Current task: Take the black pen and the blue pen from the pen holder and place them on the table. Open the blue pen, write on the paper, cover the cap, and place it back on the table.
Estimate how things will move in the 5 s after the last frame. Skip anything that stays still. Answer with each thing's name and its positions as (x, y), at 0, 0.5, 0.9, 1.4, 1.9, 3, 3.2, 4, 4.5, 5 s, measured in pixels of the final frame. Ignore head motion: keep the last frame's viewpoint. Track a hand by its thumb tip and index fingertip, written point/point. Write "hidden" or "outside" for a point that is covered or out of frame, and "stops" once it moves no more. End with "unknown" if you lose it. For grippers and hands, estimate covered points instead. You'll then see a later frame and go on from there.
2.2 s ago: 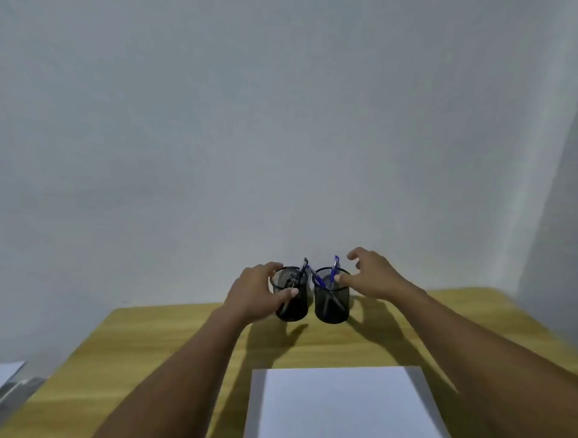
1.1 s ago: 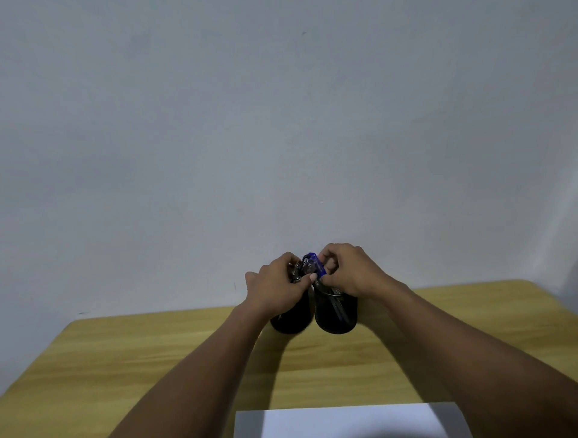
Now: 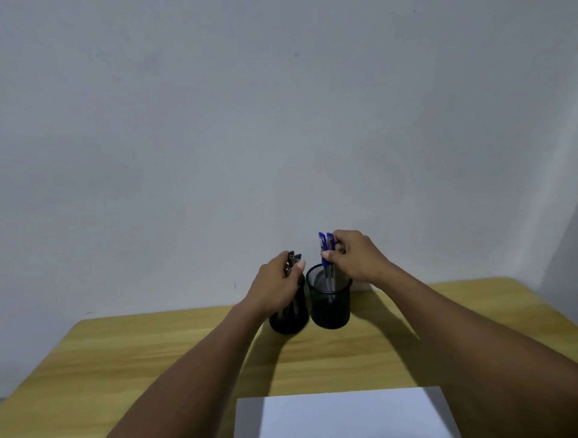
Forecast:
bunch of black pens: (291, 275) (297, 281) (290, 266) (213, 271) outside outside outside outside stops
blue pen: (331, 265) (334, 270) (333, 257) (289, 243) outside outside outside (251, 352) (304, 353) (293, 353)
blue pen: (325, 265) (328, 270) (326, 257) (277, 249) outside outside outside stops
blue pen cap: hidden hidden hidden hidden hidden (183, 398) (177, 398) (230, 371) (272, 374) (263, 377)
left hand: (304, 259)/(300, 269) (316, 277)/(299, 280) (299, 250)/(296, 261) (231, 221)/(233, 234) (156, 387)/(139, 404) (144, 414)/(137, 391) (148, 411)/(141, 387) (236, 381)/(233, 372) (274, 387)/(269, 395) (273, 394)/(255, 412)
right hand: (324, 251)/(329, 253) (326, 256)/(330, 259) (325, 245)/(330, 248) (281, 220)/(285, 224) (179, 413)/(185, 413) outside/(178, 410) outside/(179, 420) (248, 322)/(248, 349) (286, 342)/(290, 360) (270, 351)/(279, 367)

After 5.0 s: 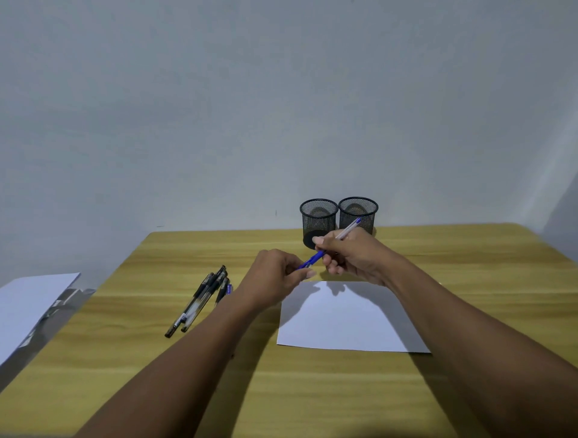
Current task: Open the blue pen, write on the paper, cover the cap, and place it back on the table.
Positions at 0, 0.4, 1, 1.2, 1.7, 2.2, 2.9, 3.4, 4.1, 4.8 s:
blue pen: (331, 243) (362, 237) (357, 258) (353, 255) (345, 255) (325, 263) (320, 268) (322, 267) (323, 267) (334, 259)
blue pen cap: (304, 265) (278, 255) (283, 274) (285, 269) (292, 277) stops
left hand: (314, 269)/(301, 281) (282, 261)/(276, 268) (290, 274)/(282, 273) (292, 270)/(284, 268) (296, 280)/(289, 261) (295, 289)/(290, 284) (292, 289)/(289, 281) stops
right hand: (314, 241)/(320, 251) (352, 232)/(340, 243) (335, 262)/(334, 267) (332, 260)/(330, 265) (325, 258)/(321, 266) (299, 268)/(306, 273) (294, 272)/(304, 278) (295, 272)/(304, 277) (299, 275)/(306, 279) (309, 261)/(314, 267)

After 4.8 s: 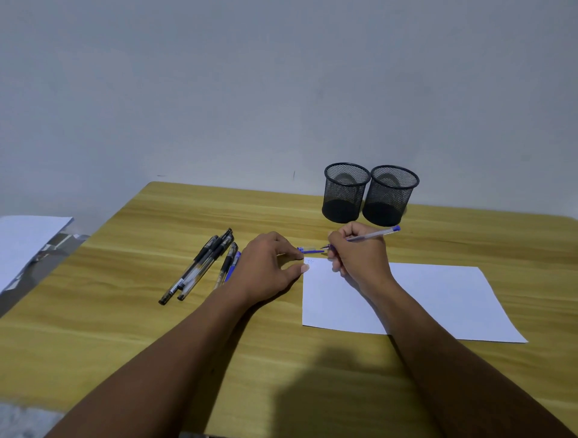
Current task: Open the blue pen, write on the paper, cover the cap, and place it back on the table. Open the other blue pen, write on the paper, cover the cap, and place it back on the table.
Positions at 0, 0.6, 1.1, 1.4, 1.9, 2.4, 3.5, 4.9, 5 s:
blue pen: (359, 238) (366, 225) (372, 216) (372, 222) (366, 221) (473, 227) (560, 277) stops
blue pen: (231, 270) (231, 270) (231, 270) (231, 270) (231, 270) (231, 270) (231, 270) (262, 232) (268, 229)
blue pen cap: (310, 251) (315, 243) (325, 230) (333, 233) (331, 230) (441, 207) (543, 254) (538, 254) (538, 254)
blue pen cap: (237, 258) (237, 258) (237, 258) (237, 258) (237, 258) (237, 258) (237, 258) (249, 189) (249, 193)
left hand: (307, 264)/(303, 253) (315, 242)/(311, 242) (326, 232)/(324, 229) (335, 234)/(332, 233) (332, 233)/(329, 233) (445, 232)/(432, 193) (500, 280)/(479, 242) (258, 210)/(250, 216) (262, 209)/(250, 207)
right hand: (330, 236)/(335, 244) (343, 222)/(334, 227) (352, 214)/(356, 219) (350, 218)/(355, 225) (356, 209)/(358, 220) (475, 230)/(478, 235) (559, 261)/(555, 256) (269, 242)/(281, 240) (278, 243)/(289, 233)

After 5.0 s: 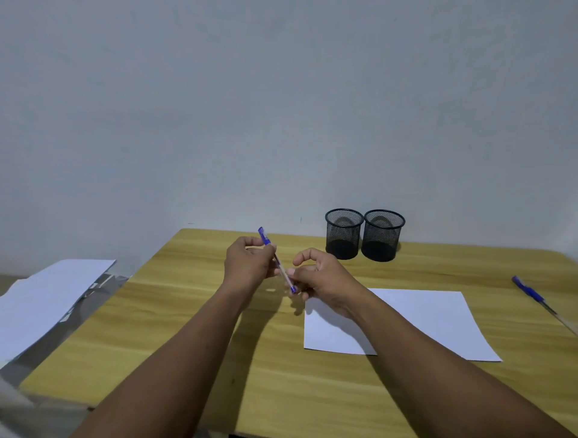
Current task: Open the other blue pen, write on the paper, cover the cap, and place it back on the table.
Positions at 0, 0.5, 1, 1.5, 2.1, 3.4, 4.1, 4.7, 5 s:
blue pen: (277, 260) (320, 256) (342, 251) (358, 264) (347, 273) (345, 276) (350, 274) (358, 251) (367, 256)
blue pen cap: (263, 234) (291, 257) hidden hidden (300, 294) (300, 293) (302, 292) (312, 270) (321, 274)
left hand: (273, 246)/(264, 245) (294, 248)/(292, 253) (316, 263)/(314, 275) (313, 292)/(311, 286) (324, 306)/(314, 285) (324, 306)/(315, 287) (324, 307)/(314, 289) (317, 276)/(309, 268) (329, 280)/(323, 274)
right hand: (286, 273)/(295, 265) (335, 254)/(333, 253) (328, 244)/(339, 251) (331, 269)/(334, 272) (319, 277)/(331, 285) (321, 282)/(332, 288) (327, 281)/(336, 287) (343, 251)/(343, 254) (348, 257)/(354, 260)

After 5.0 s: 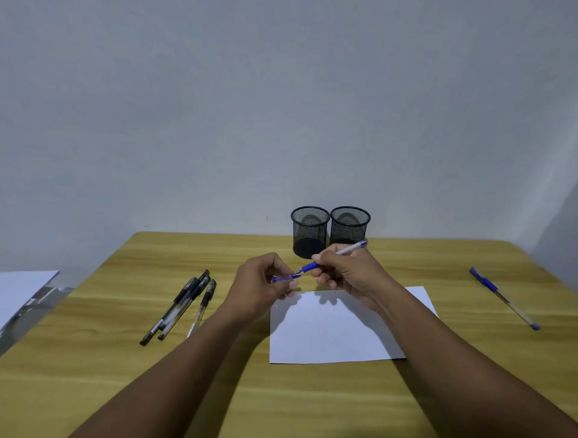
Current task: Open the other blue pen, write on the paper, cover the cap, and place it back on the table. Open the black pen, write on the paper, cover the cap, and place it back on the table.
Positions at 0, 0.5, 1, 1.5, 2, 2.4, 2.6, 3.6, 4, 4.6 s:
blue pen: (330, 258) (343, 261) (411, 266) (483, 291) (485, 293) stops
black pen: (201, 310) (201, 310) (201, 310) (201, 310) (201, 310) (202, 305) (203, 302) (269, 257) (295, 252) (355, 243)
blue pen cap: (284, 278) (307, 270) (384, 243) (464, 271) stops
black pen cap: (211, 286) (211, 286) (211, 286) (211, 286) (211, 286) (211, 288) (210, 288) (244, 251) (266, 259) (244, 280)
left hand: (294, 283)/(287, 277) (316, 277)/(309, 273) (388, 281)/(371, 244) (417, 317)/(415, 291) (388, 292)/(383, 269) (222, 298)/(213, 288) (203, 302)/(200, 301) (259, 251)/(259, 257) (272, 257)/(274, 260) (250, 281)/(246, 291)
right hand: (313, 258)/(318, 262) (329, 258)/(332, 264) (422, 271)/(418, 270) (494, 297)/(491, 301) (451, 260)/(448, 258) (290, 299)/(286, 307) (289, 303)/(285, 312) (297, 266)/(295, 263) (320, 242)/(320, 243) (339, 233)/(341, 242)

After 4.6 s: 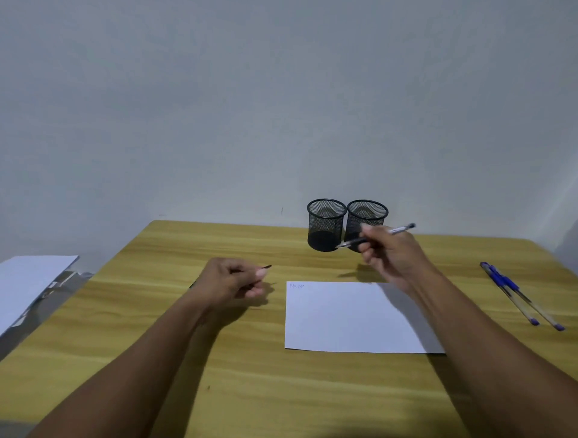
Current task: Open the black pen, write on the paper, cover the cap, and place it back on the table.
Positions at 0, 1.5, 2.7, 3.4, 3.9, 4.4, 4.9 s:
black pen: (376, 236) (336, 270) (340, 273) (350, 258) (357, 242) (372, 245) (440, 264)
black pen cap: (263, 269) (298, 278) (298, 278) (298, 278) (313, 257) (340, 253) (411, 247)
left hand: (268, 271)/(265, 280) (302, 298)/(299, 281) (302, 299)/(298, 281) (294, 279)/(288, 260) (308, 263)/(306, 261) (337, 255)/(333, 256) (410, 258)/(408, 240)
right hand: (359, 225)/(362, 234) (309, 272)/(319, 281) (314, 275)/(321, 283) (325, 243)/(331, 270) (343, 241)/(342, 247) (353, 242)/(357, 247) (448, 269)/(446, 268)

